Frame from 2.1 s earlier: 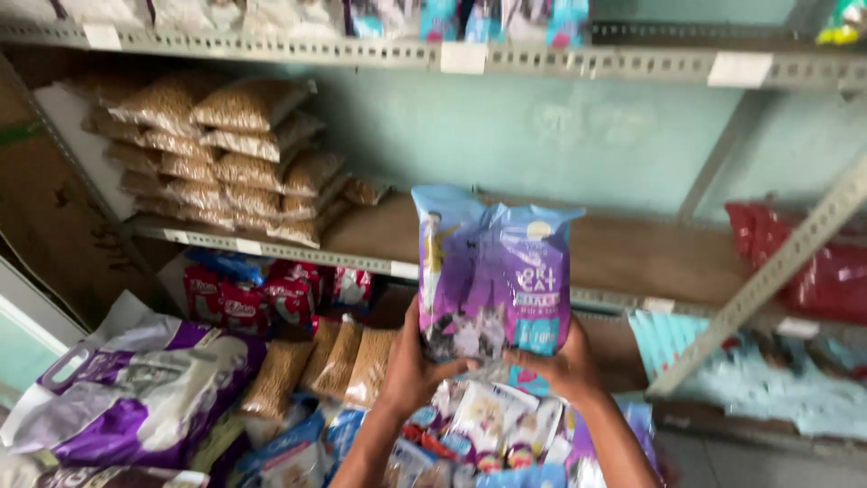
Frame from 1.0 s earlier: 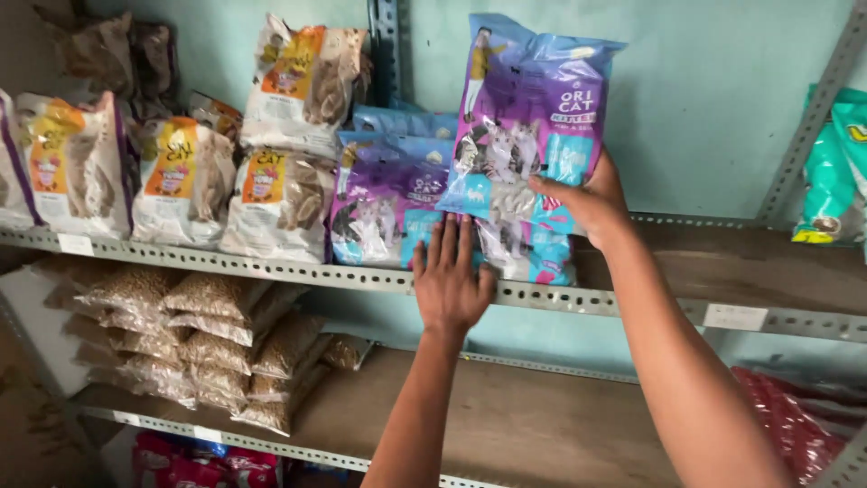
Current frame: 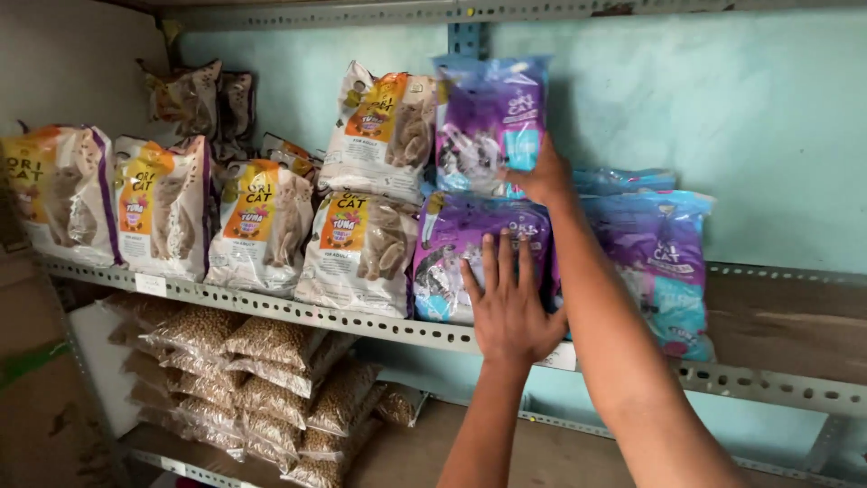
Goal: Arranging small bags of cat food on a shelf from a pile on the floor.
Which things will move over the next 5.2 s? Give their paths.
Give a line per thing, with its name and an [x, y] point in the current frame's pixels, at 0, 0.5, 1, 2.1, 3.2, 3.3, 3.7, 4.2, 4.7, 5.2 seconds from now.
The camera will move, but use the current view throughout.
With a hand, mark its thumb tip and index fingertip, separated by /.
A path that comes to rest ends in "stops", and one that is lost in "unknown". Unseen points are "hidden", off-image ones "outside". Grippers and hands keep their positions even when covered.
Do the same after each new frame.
purple and blue Ori Cat kitten food bag: [490, 125] [500, 147] [485, 161] stops
purple and blue Ori Cat kitten food bag: hidden hidden hidden hidden outside outside outside outside outside [725, 399]
left hand: [573, 296]/[523, 242] [581, 301]/[530, 247] [573, 310]/[539, 254] outside outside outside outside outside outside [543, 359]/[526, 358]
right hand: [494, 168]/[541, 127] [515, 186]/[516, 171] [543, 276]/[540, 243] outside outside outside outside outside outside [667, 447]/[709, 418]

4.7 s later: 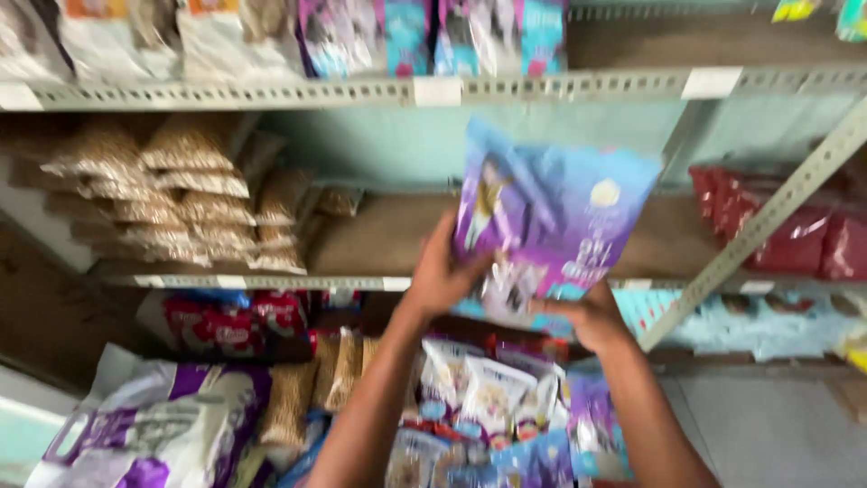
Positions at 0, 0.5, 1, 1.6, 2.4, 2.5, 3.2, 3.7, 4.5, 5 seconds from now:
purple and blue Ori Cat kitten food bag: [549, 230] [557, 31] [543, 21] outside outside outside outside outside stops
left hand: [496, 256]/[482, 222] [442, 68]/[429, 73] [439, 71]/[425, 82] [432, 71]/[423, 77] outside outside outside outside outside outside
right hand: [528, 311]/[547, 259] [521, 91]/[553, 71] [529, 79]/[551, 66] outside outside outside outside outside outside outside

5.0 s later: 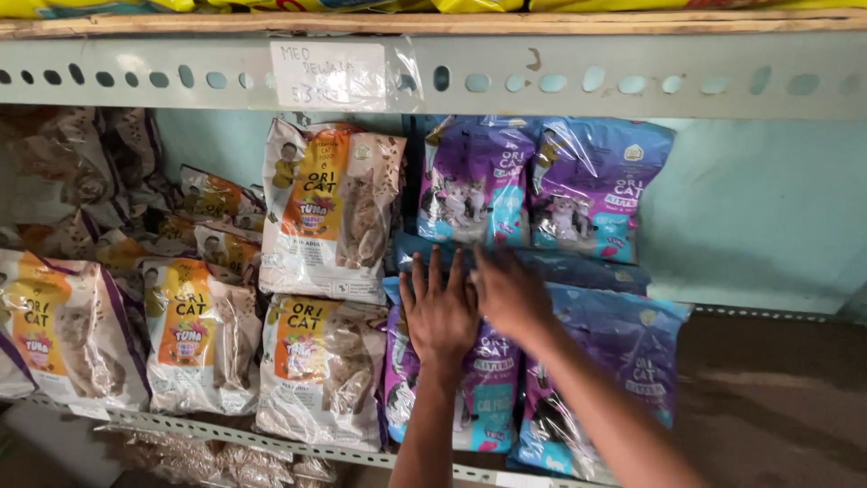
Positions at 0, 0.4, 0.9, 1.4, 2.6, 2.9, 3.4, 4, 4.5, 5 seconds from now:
left hand: [469, 282]/[459, 254] [464, 285]/[455, 277] [457, 459]/[466, 400] outside outside outside outside outside outside outside
right hand: [474, 275]/[477, 244] [481, 354]/[486, 307] [474, 365]/[477, 327] outside outside outside outside outside outside outside

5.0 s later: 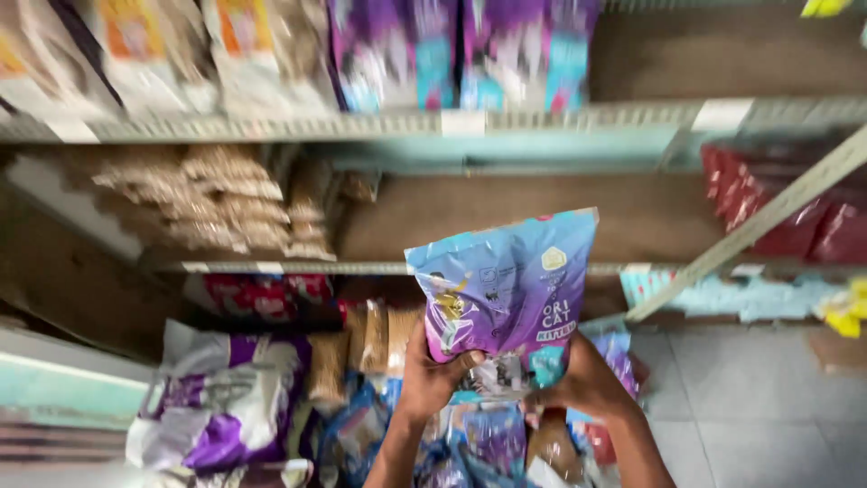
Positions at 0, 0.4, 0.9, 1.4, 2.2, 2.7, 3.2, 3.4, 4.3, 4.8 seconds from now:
purple and blue Ori Cat kitten food bag: [504, 305] [563, 97] outside outside outside outside outside outside hidden hidden
left hand: [482, 356]/[455, 312] [525, 211]/[457, 124] outside outside outside outside outside [503, 50]/outside [450, 154]/[474, 94] unknown
right hand: [513, 406]/[519, 344] [558, 222]/[573, 197] outside outside outside outside [495, 4]/outside [507, 10]/outside [507, 139]/[521, 66] [514, 268]/[531, 222]

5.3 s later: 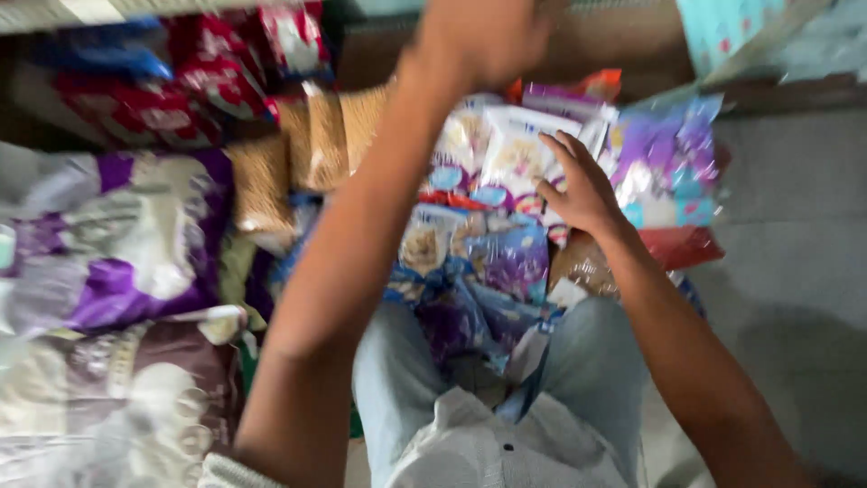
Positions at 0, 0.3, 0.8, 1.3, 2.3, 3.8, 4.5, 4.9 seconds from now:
purple and blue Ori Cat kitten food bag: [508, 258] [508, 258] [492, 271] [493, 273] [498, 238] [461, 178] hidden hidden
left hand: [544, 66]/[545, 35] [482, 244]/[487, 221] [470, 271]/[469, 250] [472, 272]/[461, 242] [490, 266]/[488, 239] [445, 203]/[433, 176] unknown
right hand: [542, 184]/[540, 136] [516, 235]/[518, 217] [504, 257]/[514, 229] [513, 245]/[513, 245] [536, 216]/[544, 203] [498, 192]/[522, 167] unknown

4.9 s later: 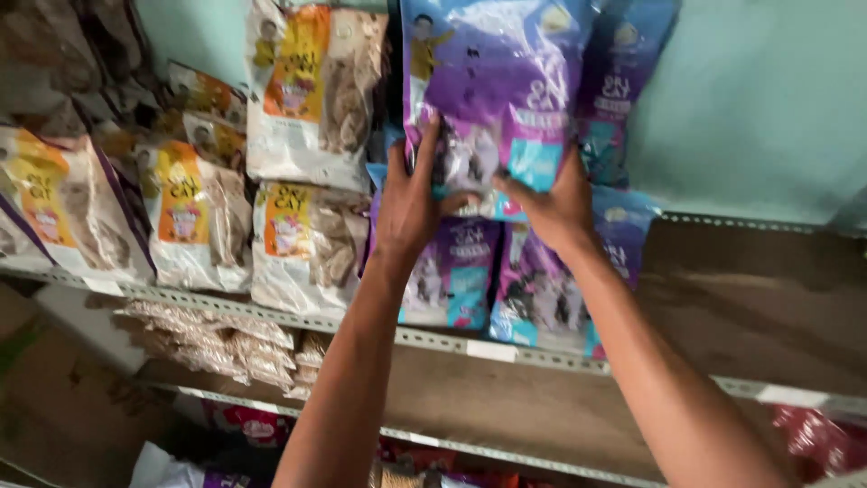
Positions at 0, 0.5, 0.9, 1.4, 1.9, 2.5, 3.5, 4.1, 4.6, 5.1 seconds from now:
purple and blue Ori Cat kitten food bag: [490, 102] [456, 88] [456, 94] [454, 98] [451, 146] stops
left hand: [474, 202]/[433, 117] [453, 163]/[425, 115] [444, 153]/[420, 112] [443, 159]/[420, 116] [433, 322]/[437, 275] outside outside outside outside outside
right hand: [498, 180]/[544, 136] [458, 177]/[497, 116] [459, 181]/[481, 129] [428, 241]/[448, 196] [436, 263]/[441, 223] outside outside outside outside outside

